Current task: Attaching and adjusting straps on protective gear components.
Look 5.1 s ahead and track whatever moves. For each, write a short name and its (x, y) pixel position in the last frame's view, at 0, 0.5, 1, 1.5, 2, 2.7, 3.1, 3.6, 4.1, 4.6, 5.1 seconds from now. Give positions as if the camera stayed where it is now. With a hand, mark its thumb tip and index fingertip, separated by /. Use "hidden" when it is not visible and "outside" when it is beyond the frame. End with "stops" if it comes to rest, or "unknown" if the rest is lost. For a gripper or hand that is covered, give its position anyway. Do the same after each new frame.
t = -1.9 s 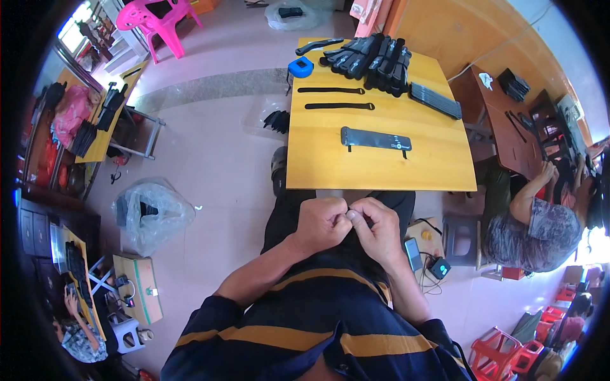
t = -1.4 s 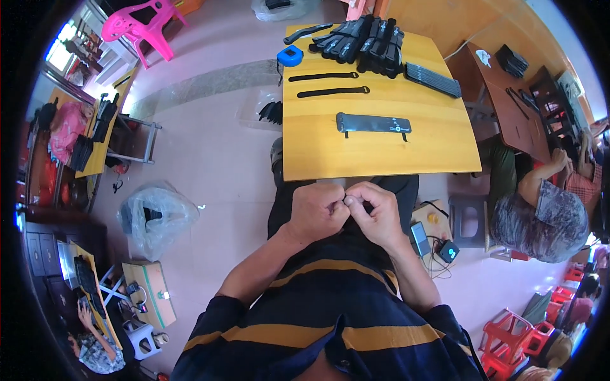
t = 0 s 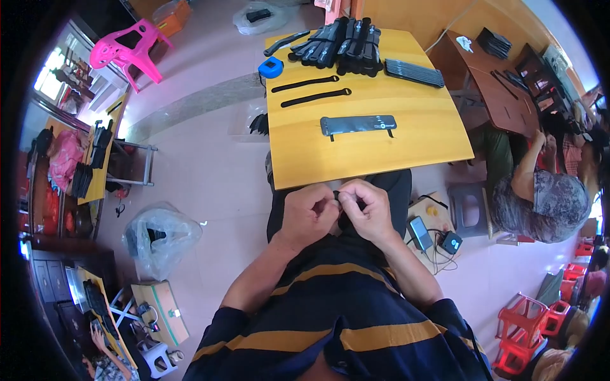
short black hook-and-loop strap: (340, 205) (342, 214) (303, 173) (183, 195) (314, 173) (421, 110) (427, 106) (422, 97) stops
short black hook-and-loop strap with gray back: hidden hidden (389, 166) (365, 161) (360, 159) (357, 158) (357, 158) (360, 158) (365, 173) (367, 194) (364, 202)
gray and black strap with white logo: hidden hidden (389, 166) (365, 161) (360, 159) (357, 158) (357, 158) (360, 158) (365, 173) (367, 194) (364, 202)
left hand: (333, 204)/(325, 207) (341, 202)/(332, 204) (252, 175)/(254, 184) (158, 196)/(164, 201) (301, 162)/(297, 176) (329, 162)/(329, 173) (323, 187)/(320, 196) (337, 181)/(334, 169) (348, 186)/(350, 173) (348, 210)/(349, 204) (359, 203)/(360, 204)
right hand: (342, 195)/(343, 195) (346, 197)/(348, 201) (437, 163)/(431, 164) (408, 147)/(403, 154) (393, 153)/(396, 141) (433, 100)/(432, 105) (445, 113)/(462, 111) (416, 107)/(422, 94) (411, 171)/(409, 167) (396, 176)/(388, 173) (369, 194)/(363, 195)

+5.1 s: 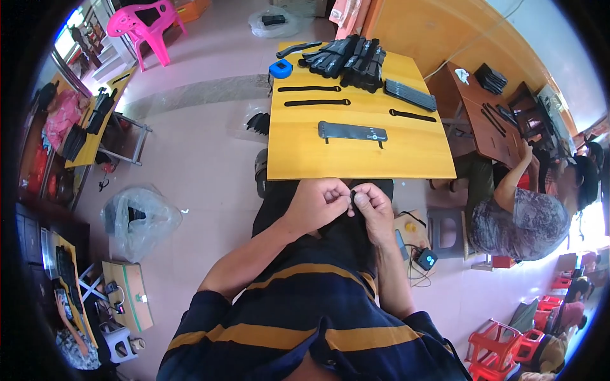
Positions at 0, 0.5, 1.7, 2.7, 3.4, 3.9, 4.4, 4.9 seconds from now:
left hand: (347, 200)/(348, 201) (345, 207)/(343, 208) (349, 201)/(348, 205) (345, 205)/(343, 208) (340, 204)/(337, 210) (336, 207)/(334, 213) (332, 206)/(330, 208) (325, 203)/(322, 204)
right hand: (357, 193)/(351, 194) (352, 200)/(351, 204) (356, 191)/(353, 202) (349, 195)/(350, 206) (344, 198)/(348, 208) (338, 201)/(340, 210) (342, 208)/(343, 204) (334, 205)/(334, 203)

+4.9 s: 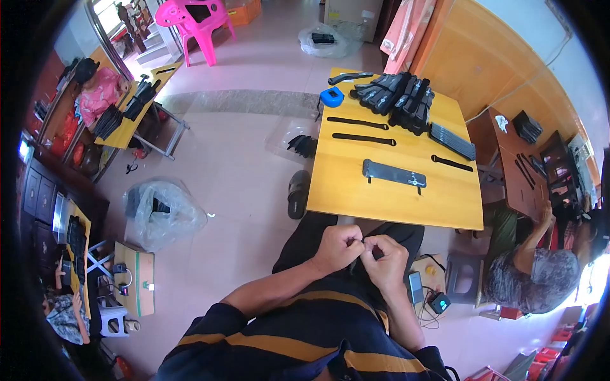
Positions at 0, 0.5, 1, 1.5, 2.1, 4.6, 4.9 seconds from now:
left hand: (359, 242)/(356, 243) (358, 239)/(354, 239) (362, 240)/(352, 241) (360, 236)/(352, 237) (360, 244)/(350, 244) (350, 243)/(345, 250) (351, 245)/(345, 253)
right hand: (368, 246)/(369, 244) (365, 243)/(367, 240) (365, 236)/(367, 237) (365, 232)/(367, 233) (364, 238)/(365, 240) (357, 240)/(355, 249) (356, 241)/(356, 252)

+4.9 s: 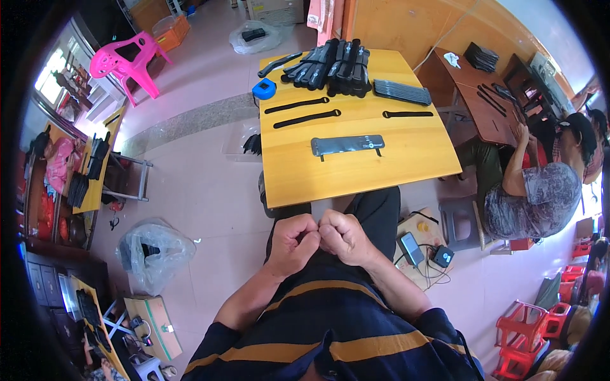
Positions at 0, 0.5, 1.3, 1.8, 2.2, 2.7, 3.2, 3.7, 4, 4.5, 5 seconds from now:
short black hook-and-loop strap with gray back: hidden (354, 193) (440, 146) (425, 148) (417, 128) stops
gray and black strap with white logo: hidden (259, 201) (209, 227) (223, 231) (228, 228) (281, 219) (353, 206) (367, 197) (367, 196) (375, 191) (354, 166)
left hand: (315, 231)/(312, 241) (210, 207)/(209, 208) (172, 230)/(174, 236) (195, 227)/(197, 235) (202, 223)/(204, 233) (264, 214)/(265, 214) (334, 214)/(330, 214) (332, 220)/(333, 216) (321, 205)/(322, 199) (323, 200)/(328, 195) (313, 171)/(312, 170)
right hand: (319, 226)/(325, 236) (419, 179)/(411, 194) (408, 140)/(413, 140) (418, 152)/(428, 145) (410, 139)/(419, 125) (369, 178)/(371, 157) (348, 199)/(337, 191) (403, 173)/(378, 158) (406, 182)/(398, 172) (415, 184)/(418, 176) (395, 159)/(394, 167)

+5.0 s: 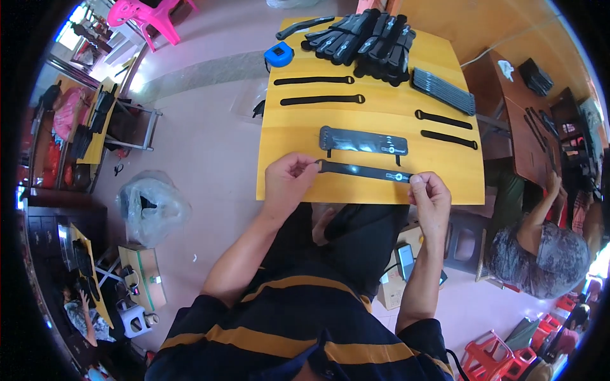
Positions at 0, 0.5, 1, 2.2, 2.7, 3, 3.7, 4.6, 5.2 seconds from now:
gray and black strap with white logo: (365, 171) (365, 150) (363, 148) (363, 147) (363, 147) (362, 148) (362, 147) stops
left hand: (316, 166)/(316, 165) (317, 155)/(314, 152) (320, 157)/(316, 154) stops
right hand: (415, 175)/(412, 183) (411, 159)/(411, 169) (410, 159)/(411, 168) (409, 157)/(410, 168) (408, 157)/(409, 167) (407, 158)/(409, 168) (407, 159)/(409, 168) (404, 159)/(408, 167) (393, 155)/(404, 141)

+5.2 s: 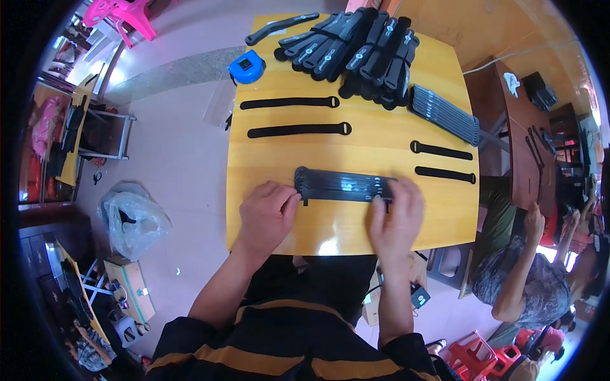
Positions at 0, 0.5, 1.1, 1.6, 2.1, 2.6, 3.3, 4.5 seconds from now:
long black hook-and-loop strap: (299, 129) (299, 129) (299, 129) (299, 129) (299, 129) (299, 129) (261, 146) (293, 297)
left hand: (295, 196)/(293, 195) (297, 192)/(293, 194) (301, 186)/(293, 189) (302, 187)/(296, 188) (324, 173)/(329, 153) (328, 161)/(335, 150) (268, 159)/(266, 139) (294, 291)/(293, 285)
right hand: (379, 198)/(394, 184) (317, 220)/(348, 183) (313, 200)/(348, 164) unknown

